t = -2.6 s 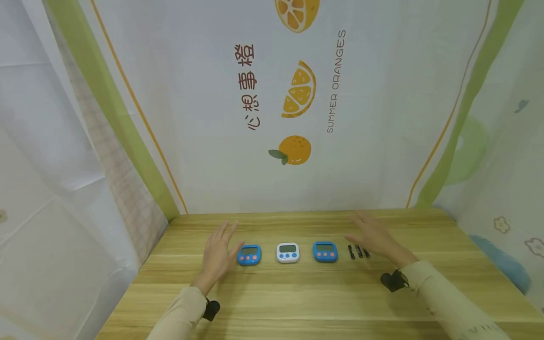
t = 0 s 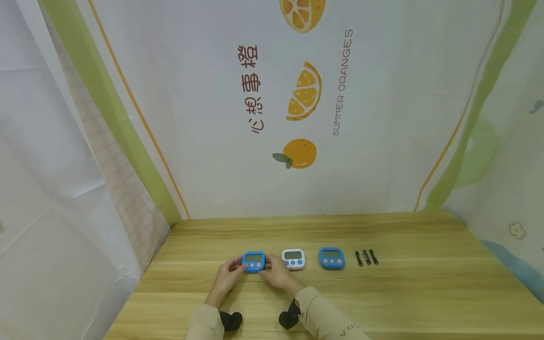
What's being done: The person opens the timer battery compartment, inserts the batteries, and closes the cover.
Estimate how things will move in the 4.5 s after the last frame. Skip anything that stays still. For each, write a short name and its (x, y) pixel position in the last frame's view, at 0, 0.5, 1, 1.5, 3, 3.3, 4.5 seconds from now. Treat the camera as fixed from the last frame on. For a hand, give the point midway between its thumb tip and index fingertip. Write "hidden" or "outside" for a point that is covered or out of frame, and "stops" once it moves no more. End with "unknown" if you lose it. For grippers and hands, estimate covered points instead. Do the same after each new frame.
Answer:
blue digital timer: (253, 262) (254, 261) (253, 263) (254, 263) (299, 250) (305, 251) (309, 247)
left hand: (241, 262) (241, 265) (242, 265) (242, 265) (284, 254) (291, 255) (294, 253)
right hand: (257, 265) (258, 264) (258, 264) (259, 264) (304, 251) (311, 251) (314, 247)

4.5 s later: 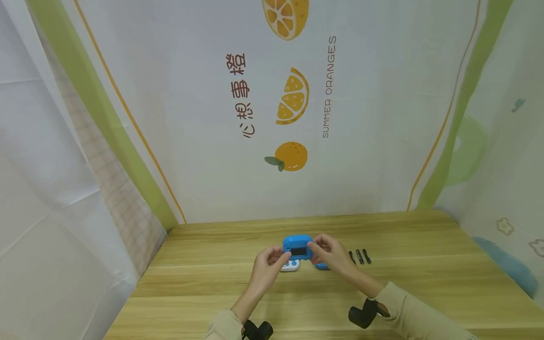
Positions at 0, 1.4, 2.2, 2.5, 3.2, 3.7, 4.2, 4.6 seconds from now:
blue digital timer: (298, 247) (290, 253) stops
blue battery cover: (298, 239) (300, 249) stops
right hand: (305, 247) (298, 248) (297, 243) (295, 247) (292, 246) (291, 248) (294, 247) (296, 246)

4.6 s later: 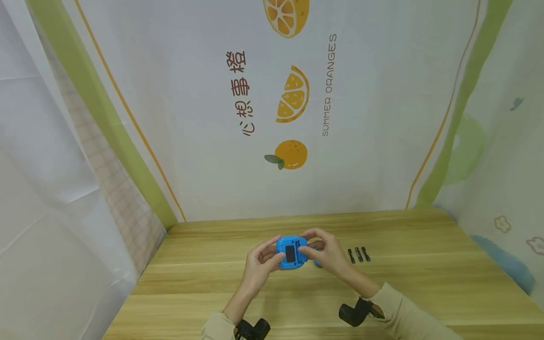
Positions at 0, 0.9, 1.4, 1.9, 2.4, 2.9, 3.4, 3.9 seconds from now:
blue battery cover: (303, 248) (310, 260) (311, 284) (312, 290) stops
right hand: (296, 244) (303, 255) (303, 278) (304, 285) (305, 284) (318, 274) (356, 246) (364, 253)

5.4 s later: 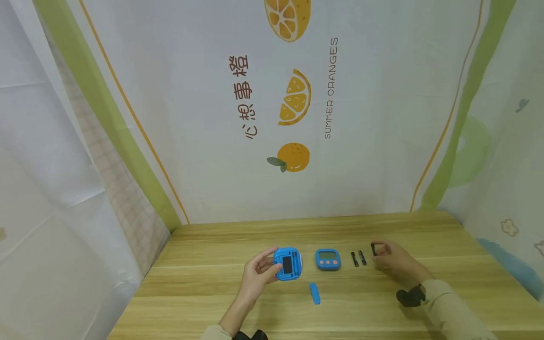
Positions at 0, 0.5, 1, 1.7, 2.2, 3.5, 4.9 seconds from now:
black AAA battery: (374, 249) (346, 242) (316, 245) (296, 257) (295, 260) stops
right hand: (368, 251) (342, 242) (313, 247) (292, 259) (293, 266) (290, 261) (300, 264)

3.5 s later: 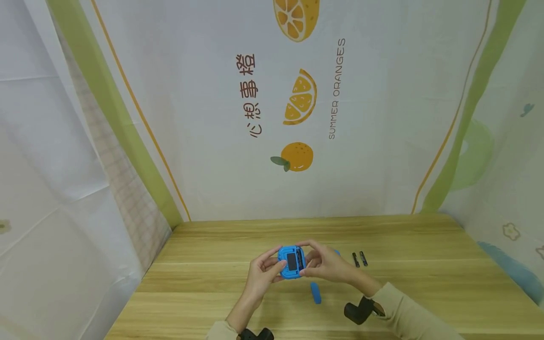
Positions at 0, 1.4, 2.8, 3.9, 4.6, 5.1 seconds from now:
blue battery cover: (316, 293) (316, 293) (316, 292) (320, 289) (305, 262) (297, 263)
right hand: (293, 261) (303, 263) (310, 295) (313, 283) (298, 255) (291, 257)

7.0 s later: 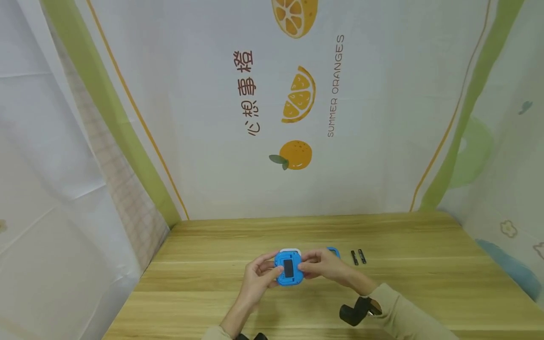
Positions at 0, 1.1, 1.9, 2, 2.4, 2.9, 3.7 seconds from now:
blue digital timer: (288, 268) (286, 260) (286, 250) (286, 250) (285, 252) (282, 251) (262, 249)
blue battery cover: (298, 267) (295, 255) hidden hidden hidden hidden hidden
left hand: (277, 261) (271, 257) (269, 254) (270, 254) (271, 255) (268, 255) (250, 251)
right hand: (294, 267) (292, 262) (290, 250) (290, 252) (289, 255) (288, 250) (265, 250)

